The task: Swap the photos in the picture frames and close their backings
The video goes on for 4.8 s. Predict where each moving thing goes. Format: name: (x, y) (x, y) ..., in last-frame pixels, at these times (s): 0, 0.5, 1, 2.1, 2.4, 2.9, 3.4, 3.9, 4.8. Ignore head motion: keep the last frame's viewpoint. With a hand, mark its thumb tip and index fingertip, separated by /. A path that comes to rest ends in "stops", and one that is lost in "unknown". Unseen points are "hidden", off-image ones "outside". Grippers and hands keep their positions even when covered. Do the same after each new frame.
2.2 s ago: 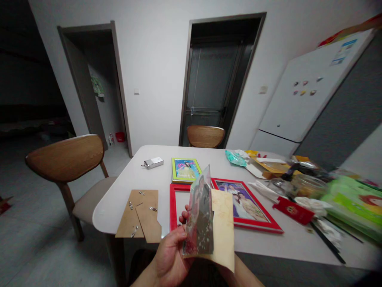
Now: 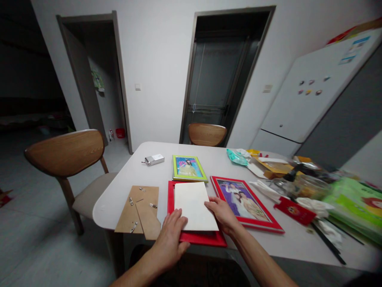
brown backing board with stand: (139, 210) (139, 210) (139, 210) (167, 206) (191, 208) (187, 208) stops
couple photo with cream paper: (194, 206) (192, 206) (189, 209) (192, 196) (192, 196) hidden hidden hidden hidden
left hand: (184, 245)/(187, 222) (185, 247)/(190, 226) (187, 252)/(192, 229) (155, 225)/(155, 211) (187, 231)/(187, 221) (185, 247)/(184, 224) (183, 244)/(181, 233) (181, 243)/(180, 231) (181, 243)/(180, 227)
right hand: (204, 204)/(204, 200) (203, 200)/(203, 199) (201, 207)/(203, 207) (180, 223)/(176, 207) (209, 224)/(203, 212) (199, 227)/(195, 216) (200, 207)/(198, 208) (201, 205)/(198, 208) (189, 238)/(183, 237)

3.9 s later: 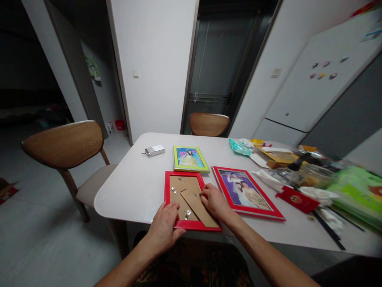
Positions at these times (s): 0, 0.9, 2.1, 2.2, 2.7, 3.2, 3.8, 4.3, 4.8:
red picture frame: (188, 200) (187, 201) (189, 208) (189, 207) (197, 191) (253, 186) (246, 185) (251, 180) (246, 183)
brown backing board with stand: (187, 199) (187, 199) (188, 207) (188, 206) (195, 188) hidden hidden hidden hidden
couple photo with cream paper: hidden hidden hidden hidden hidden (249, 185) (243, 184) (256, 179) (246, 182)
left hand: (182, 231)/(181, 219) (181, 231)/(181, 216) (177, 243)/(180, 218) (182, 247)/(184, 224) (199, 223)/(197, 216) (244, 200)/(226, 181) (241, 204)/(236, 186) (208, 170)/(198, 158) (199, 180)/(192, 174)
right hand: (201, 194)/(199, 198) (189, 226)/(184, 225) (184, 180)/(185, 182) (184, 179)/(185, 182) (211, 199)/(203, 200) (263, 181)/(260, 182) (265, 188)/(265, 186) (238, 172)/(237, 168) unknown

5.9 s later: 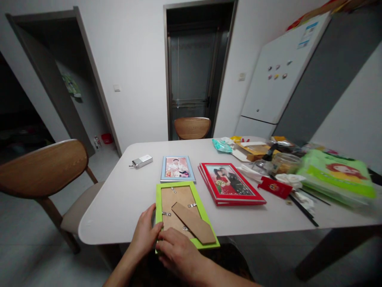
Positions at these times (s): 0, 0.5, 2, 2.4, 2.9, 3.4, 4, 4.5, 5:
brown backing board with stand: (182, 210) (180, 213) (173, 213) (174, 210) (173, 216) (175, 216) (175, 215) (175, 216) (130, 215)
left hand: (159, 221)/(155, 204) (163, 220)/(159, 202) (196, 253)/(191, 235) (161, 223)/(157, 205) (160, 226)/(159, 207) (161, 225)/(159, 207) (161, 224)/(158, 206) (163, 220)/(159, 207) (126, 212)/(126, 212)
right hand: (161, 252)/(157, 249) (195, 203)/(192, 204) (192, 216)/(183, 206) (169, 216)/(167, 212) (171, 199)/(171, 199) (173, 191)/(172, 191) (184, 216)/(183, 206) (185, 216)/(179, 204) (195, 207)/(193, 198)

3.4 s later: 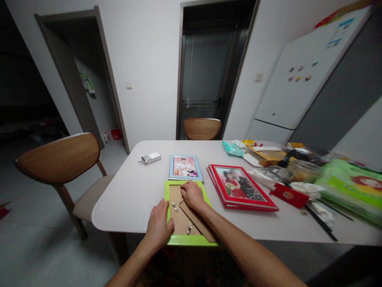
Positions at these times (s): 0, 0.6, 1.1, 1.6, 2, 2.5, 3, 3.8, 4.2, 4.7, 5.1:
brown backing board with stand: (187, 210) (189, 209) (190, 209) (145, 205) (141, 209) (131, 212) stops
yellow-dress photo with cream insert: hidden hidden hidden (191, 210) (194, 209) (187, 200) (160, 205) (165, 207) (167, 190) (200, 208) (194, 209)
left hand: (169, 219)/(168, 202) (169, 219)/(167, 202) (172, 215)/(168, 202) (137, 204)/(137, 203) (129, 206)/(125, 198) (205, 228)/(206, 204) (146, 219)/(145, 204) (169, 234)/(171, 209) (163, 203)/(164, 189) (180, 214)/(174, 197) (187, 240)/(183, 212)
right hand: (182, 189)/(180, 188) (192, 213)/(191, 204) (194, 214)/(188, 201) (204, 206)/(202, 196) (211, 207)/(210, 193) (203, 196)/(206, 181) (210, 206)/(209, 196) (177, 202)/(172, 201) (179, 192)/(176, 186) (210, 198)/(206, 188) (204, 198)/(198, 191)

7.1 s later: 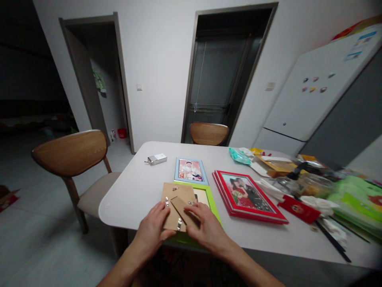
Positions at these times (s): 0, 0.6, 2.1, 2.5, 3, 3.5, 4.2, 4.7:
brown backing board with stand: (179, 207) (197, 211) (196, 210) (196, 206) (194, 211) (194, 209) (197, 210) (205, 206)
left hand: (171, 230)/(170, 210) (191, 244)/(190, 223) (189, 247)/(187, 232) (187, 247)/(186, 231) (187, 247)/(186, 229) (187, 247)/(186, 222) (185, 246)/(186, 220) (189, 240)/(197, 229)
right hand: (189, 225)/(182, 209) (203, 226)/(199, 215) (196, 228)/(189, 222) (182, 211)/(180, 209) (188, 199)/(185, 199) (187, 190)/(185, 192) (188, 186)/(188, 184) (216, 193)/(213, 191)

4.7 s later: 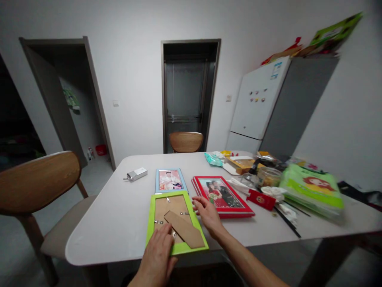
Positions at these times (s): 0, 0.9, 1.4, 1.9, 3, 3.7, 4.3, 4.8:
green picture frame: (174, 221) (220, 190) (221, 193) stops
light blue picture frame: (171, 181) (171, 181) (171, 181) (173, 215) (165, 213) (168, 215) stops
left hand: (171, 259)/(177, 244) (213, 207)/(207, 194) (180, 200)/(176, 189) (185, 265)/(182, 236) (152, 239)/(145, 221) (159, 248)/(155, 239) stops
right hand: (192, 202)/(190, 201) (238, 190)/(234, 183) (201, 200)/(195, 193) (191, 218)/(189, 205) (176, 229)/(173, 220) (179, 206)/(178, 209) (166, 232)/(164, 232) (154, 216)/(153, 216)

